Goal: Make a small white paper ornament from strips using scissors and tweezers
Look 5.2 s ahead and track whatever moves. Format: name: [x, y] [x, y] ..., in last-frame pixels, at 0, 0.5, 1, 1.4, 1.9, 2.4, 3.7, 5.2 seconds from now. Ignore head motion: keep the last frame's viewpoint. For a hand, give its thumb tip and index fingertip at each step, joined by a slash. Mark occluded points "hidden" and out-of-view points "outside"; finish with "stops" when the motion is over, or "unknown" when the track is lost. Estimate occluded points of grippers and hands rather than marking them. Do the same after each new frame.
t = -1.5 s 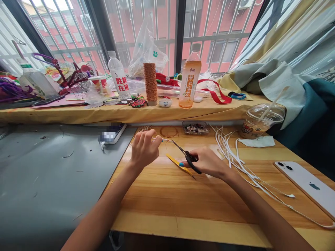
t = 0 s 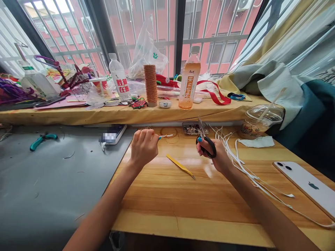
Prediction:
black-handled scissors: [205, 138] [182, 154] [185, 152] [185, 151] [194, 147] [191, 147] stops
yellow tweezers: [181, 166] [181, 166] [181, 166] [181, 166] [181, 166] [181, 166] [185, 155] [196, 157]
small white paper strip ornament: [165, 136] [166, 131] [173, 137] [175, 138] [168, 132] [168, 131] [164, 144] [171, 157]
left hand: [154, 138]/[157, 139] [160, 139]/[160, 134] [166, 143]/[166, 140] [167, 145]/[168, 140] [161, 140]/[162, 136] [161, 139]/[161, 134] [164, 146]/[162, 147] [171, 158]/[174, 160]
right hand: [198, 139]/[199, 152] [184, 150]/[175, 172] [190, 143]/[181, 173] [191, 143]/[182, 171] [193, 141]/[194, 158] [191, 151]/[193, 148] [191, 161]/[178, 155] [197, 154]/[193, 155]

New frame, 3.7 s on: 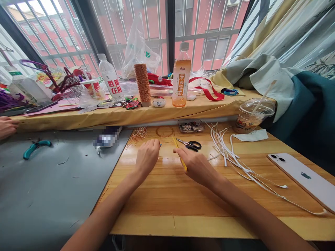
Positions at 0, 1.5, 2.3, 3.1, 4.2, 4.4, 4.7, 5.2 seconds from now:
yellow tweezers: [180, 153] [192, 154] [186, 147] [185, 149] [185, 151] [185, 151] [186, 149] [183, 156]
small white paper strip ornament: [159, 144] [167, 156] [169, 139] [169, 139] [172, 141] [173, 140] [174, 136] [170, 146]
left hand: [159, 145]/[157, 147] [167, 157]/[170, 159] [168, 148]/[175, 146] [168, 148]/[174, 147] [168, 147]/[174, 146] [171, 146]/[171, 145] [165, 140]/[164, 150] [172, 150]/[172, 155]
right hand: [186, 159]/[174, 154] [193, 152]/[189, 153] [186, 149]/[181, 144] [185, 151]/[181, 147] [187, 151]/[183, 150] [187, 150]/[182, 150] [189, 147]/[184, 146] [184, 154]/[182, 156]

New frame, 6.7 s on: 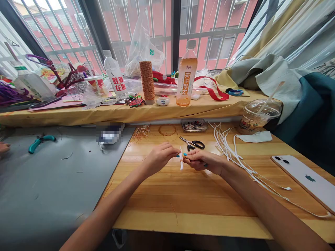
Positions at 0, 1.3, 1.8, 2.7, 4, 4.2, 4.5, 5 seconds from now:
yellow tweezers: [193, 160] [186, 161] [186, 161] [185, 159] [186, 155] stops
small white paper strip ornament: [181, 158] [169, 155] [168, 155] [169, 154] stops
left hand: [177, 154]/[180, 154] [173, 146]/[173, 148] [170, 144]/[170, 145] [170, 144]/[171, 145] stops
right hand: [183, 158]/[190, 163] [179, 162]/[180, 163] [179, 162]/[177, 162] [179, 159]/[177, 161] [180, 159]/[177, 157] stops

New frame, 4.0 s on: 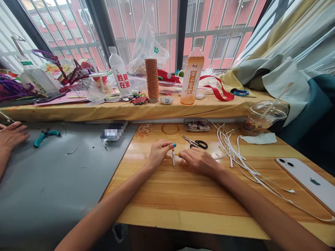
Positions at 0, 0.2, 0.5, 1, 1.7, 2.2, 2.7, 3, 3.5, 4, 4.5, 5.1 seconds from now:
yellow tweezers: [189, 155] [190, 155] [192, 154] [190, 156] [189, 155] [188, 155] [190, 154] [194, 151] [194, 151] [209, 146] [194, 146] [197, 146]
small white paper strip ornament: [173, 156] [174, 157] [174, 157] [173, 156] [172, 158] [171, 158] [173, 159] [180, 149] [180, 149] [177, 148] [181, 149] [184, 150]
left hand: [175, 145]/[177, 146] [176, 145]/[177, 146] [176, 145]/[177, 146] [175, 145]/[176, 144] [176, 146]/[178, 145] [175, 146]/[177, 146] [177, 148]/[179, 149] [174, 142]/[179, 143] [181, 156]/[182, 152] [178, 154]/[177, 153] [180, 155]/[185, 152] [182, 153]/[182, 155]
right hand: [183, 158]/[180, 156] [184, 155]/[180, 154] [183, 155]/[180, 153] [183, 154]/[181, 154] [180, 160]/[177, 152] [182, 158]/[180, 156] [183, 157]/[184, 157] [186, 154]/[185, 152] [190, 152]/[182, 151] [200, 139]/[203, 144] [183, 147]/[182, 149] [189, 146]/[187, 148]

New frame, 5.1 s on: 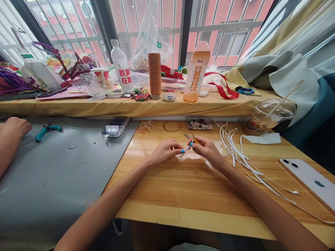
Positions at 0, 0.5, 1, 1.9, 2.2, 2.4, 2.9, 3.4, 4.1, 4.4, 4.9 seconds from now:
yellow tweezers: [199, 144] [204, 140] [193, 157] [194, 156] [196, 148] [196, 147] [196, 148] [196, 148] [195, 149] stops
small white paper strip ornament: [186, 148] [188, 140] [180, 143] [182, 142] [172, 136] [174, 136] [175, 136] [175, 138] [177, 139] [177, 141] [174, 147]
left hand: [184, 151]/[184, 152] [177, 139]/[176, 146] [183, 145]/[181, 150] [182, 148]/[180, 151] [176, 141]/[175, 142] [177, 141]/[176, 142] [177, 143]/[177, 144] [177, 144]/[178, 145] [180, 146]/[178, 146] [179, 141]/[176, 137] [175, 139]/[176, 139]
right hand: [192, 144]/[189, 146] [195, 139]/[191, 137] [187, 158]/[177, 155] [184, 159]/[173, 156] [187, 150]/[184, 149] [187, 149]/[182, 142] [189, 148]/[181, 144] [190, 149]/[183, 145] [188, 152]/[184, 151] [189, 149]/[186, 151] [184, 154]/[183, 156]

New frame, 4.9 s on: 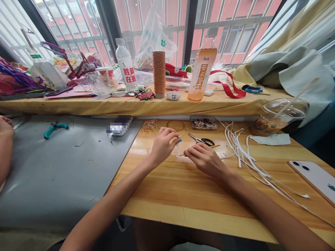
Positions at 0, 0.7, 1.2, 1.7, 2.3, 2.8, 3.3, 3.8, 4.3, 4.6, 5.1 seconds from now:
yellow tweezers: [199, 151] [195, 164] [200, 150] [202, 154] [197, 160] [201, 162] [194, 156] [200, 151] stops
small white paper strip ornament: [178, 147] [175, 142] [176, 142] [177, 142] [184, 150] [190, 154] [180, 146] [176, 142] stops
left hand: [179, 139]/[180, 139] [177, 138]/[183, 140] [177, 133]/[175, 136] [177, 133]/[175, 136] [187, 144]/[188, 144] [192, 151]/[194, 153] [183, 140]/[181, 142] [178, 135]/[176, 139] stops
right hand: [189, 154]/[187, 155] [189, 163]/[187, 168] [195, 152]/[186, 150] [195, 154]/[186, 150] [188, 156]/[190, 164] [187, 156]/[195, 163] [187, 153]/[188, 156] [190, 150]/[188, 150] [194, 152]/[184, 147] [193, 151]/[185, 144] [193, 153]/[186, 147]

